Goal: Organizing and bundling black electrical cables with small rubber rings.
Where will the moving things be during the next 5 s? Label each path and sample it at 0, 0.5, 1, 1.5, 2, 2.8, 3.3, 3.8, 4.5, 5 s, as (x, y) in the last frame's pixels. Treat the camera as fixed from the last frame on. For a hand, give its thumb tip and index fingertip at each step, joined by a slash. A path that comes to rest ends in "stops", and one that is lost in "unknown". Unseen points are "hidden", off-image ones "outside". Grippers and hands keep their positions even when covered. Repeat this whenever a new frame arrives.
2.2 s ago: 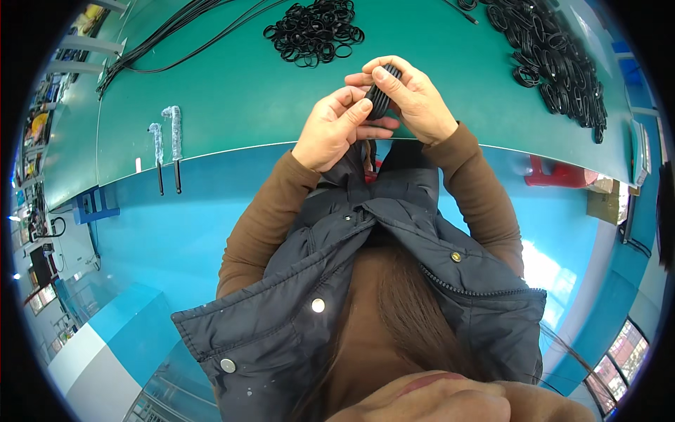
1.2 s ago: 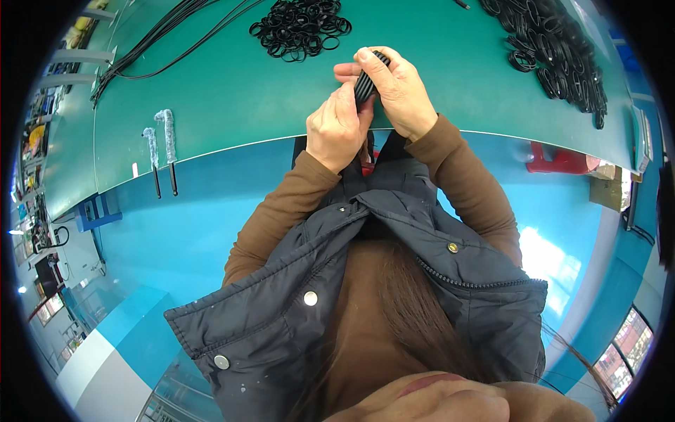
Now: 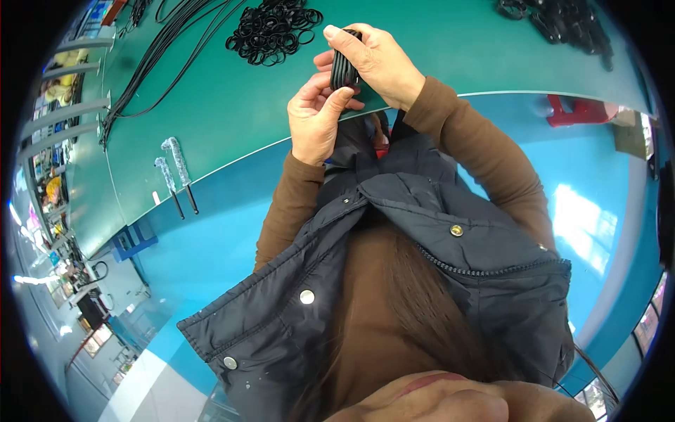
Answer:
coiled black cable: (344, 63) (341, 71) (335, 69) (340, 78) (356, 73) hidden hidden hidden hidden hidden
black cable: hidden hidden hidden hidden hidden hidden hidden (200, 23) (107, 50) outside
left hand: (347, 93)/(343, 76) (332, 89)/(332, 80) (345, 89)/(338, 75) (360, 99)/(338, 60) (367, 97)/(335, 55) (326, 82)/(318, 64) (230, 50)/(225, 44) (191, 48)/(186, 49) (108, 77)/(107, 81) (240, 19)/(252, 37)
right hand: (329, 33)/(329, 44) (324, 48)/(327, 55) (355, 68)/(350, 66) (357, 85)/(360, 87) (360, 80)/(342, 65) unknown

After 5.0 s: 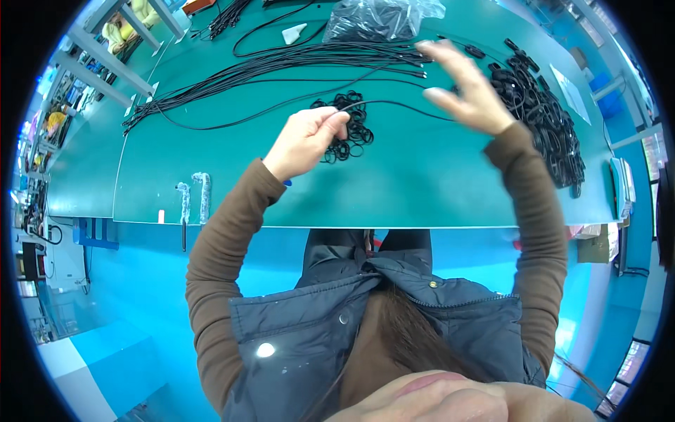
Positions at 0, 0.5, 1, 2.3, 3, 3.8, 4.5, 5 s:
black cable: (385, 102) (407, 149) (433, 167) (352, 186) (358, 186) (341, 189) (322, 166) (376, 195)
left hand: (339, 119)/(338, 137) (384, 151)/(423, 176) (423, 227)/(451, 216) (351, 162)/(371, 111) (356, 167)/(396, 140) (357, 199)/(397, 174) (329, 146)/(346, 117) (391, 207)/(409, 197)
right hand: (439, 87)/(428, 51) (396, 154)/(397, 144) (464, 148)/(465, 136) (431, 235)/(429, 226) (405, 207)/(405, 212) (391, 224)/(385, 219) (417, 216)/(415, 209) (403, 185)/(395, 177)

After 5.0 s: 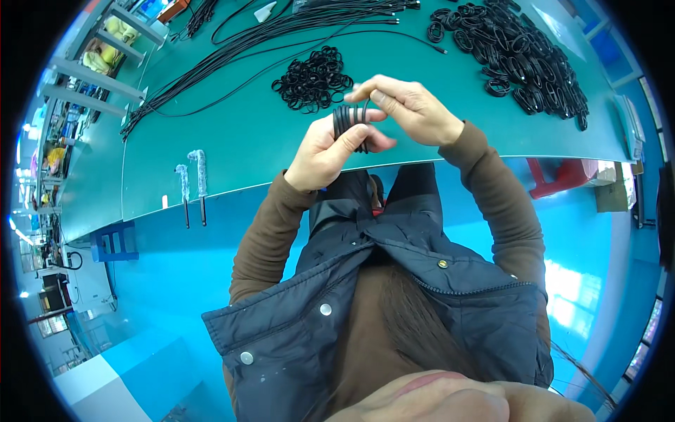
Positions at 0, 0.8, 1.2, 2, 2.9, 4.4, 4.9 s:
black cable: (349, 122) (367, 122) (368, 127) (364, 134) (368, 139) (316, 46) (337, 41)
small black rubber ring: hidden hidden hidden hidden hidden (342, 57) (363, 52)
left hand: (366, 130)/(384, 119) (364, 146)/(371, 136) (368, 152)/(372, 141) (372, 153)/(378, 153) (372, 165)/(379, 162) (331, 49)/(334, 53) (349, 45)/(352, 52)
right hand: (376, 109)/(365, 102) (351, 132)/(353, 124) (353, 134)/(360, 127) (377, 129)/(351, 105) (350, 145)/(341, 134) (344, 48)/(343, 51) (363, 47)/(364, 50)

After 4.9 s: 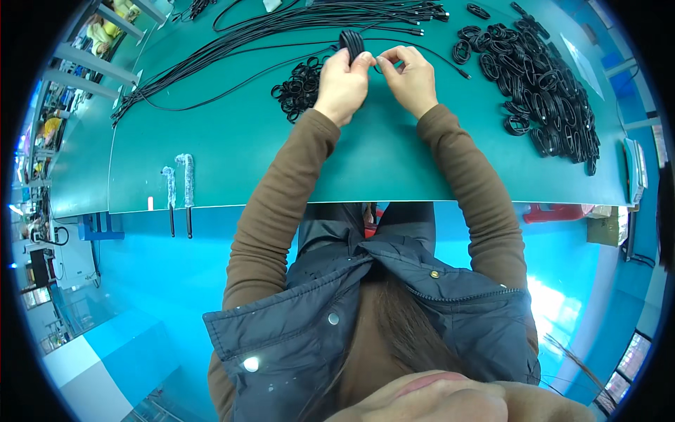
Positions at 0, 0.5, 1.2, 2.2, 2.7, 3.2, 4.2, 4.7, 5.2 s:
black cable: (352, 49) (356, 57) (354, 78) (370, 110) (395, 109) (392, 115) (395, 113) (517, 78) hidden
small black rubber ring: (380, 65) (385, 76) (393, 108) hidden hidden hidden hidden hidden hidden
left hand: (365, 56)/(367, 64) (371, 57)/(378, 65) (365, 90)/(369, 95) (379, 132)/(385, 139) (379, 117)/(387, 119) (379, 120)/(383, 127) (390, 140)/(386, 126) (372, 161)/(376, 151) (380, 172)/(383, 165)
right hand: (380, 59)/(381, 62) (400, 71)/(391, 74) (407, 122)/(390, 101) (422, 93)/(409, 83) (390, 97)/(379, 84) (381, 112)/(377, 98) (391, 113)/(376, 110) (512, 83)/(523, 78) (537, 35)/(540, 33)

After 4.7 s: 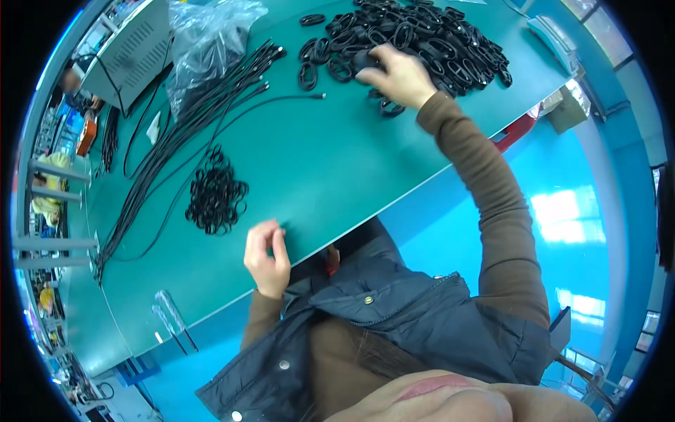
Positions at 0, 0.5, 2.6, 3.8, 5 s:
black cable: (181, 195) (181, 195) (391, 142) (247, 224) (292, 245)
left hand: (279, 235)/(276, 227) (294, 238)/(290, 233) (271, 374)/(305, 374) (146, 304)/(152, 269) (252, 280)/(269, 261)
right hand: (362, 73)/(373, 58) (370, 2)/outside unknown

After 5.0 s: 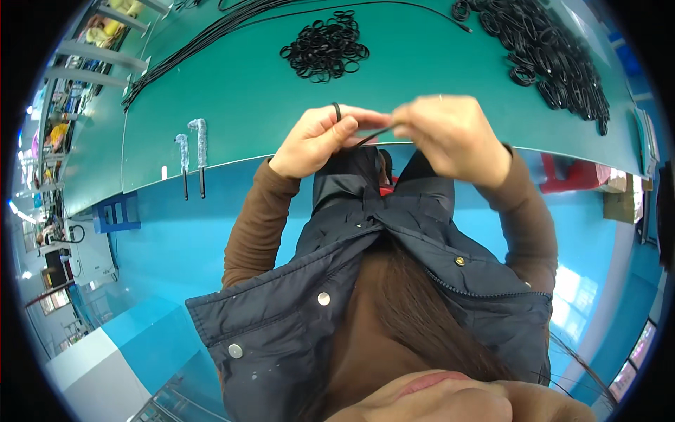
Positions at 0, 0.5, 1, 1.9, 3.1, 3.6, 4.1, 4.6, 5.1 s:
black cable: (359, 141) (333, 122) (367, 135) (373, 145) (353, 143) (335, 110) (364, 127) (383, 128) (396, 105)
left hand: (355, 116)/(378, 114) (325, 97)/(374, 92) (367, 120)/(397, 115) (377, 134)/(399, 123) (353, 137)/(381, 124) (331, 91)/(351, 70) (372, 132)/(389, 129) (390, 142)/(403, 147) (375, 122)/(373, 112)
right hand: (403, 136)/(398, 131) (378, 142)/(371, 142) (387, 105)/(385, 103) (395, 110)/(393, 109) (388, 109)/(379, 99) (400, 177)/(394, 164) (380, 114)/(364, 85) (371, 133)/(347, 125) (381, 96)/(360, 97)

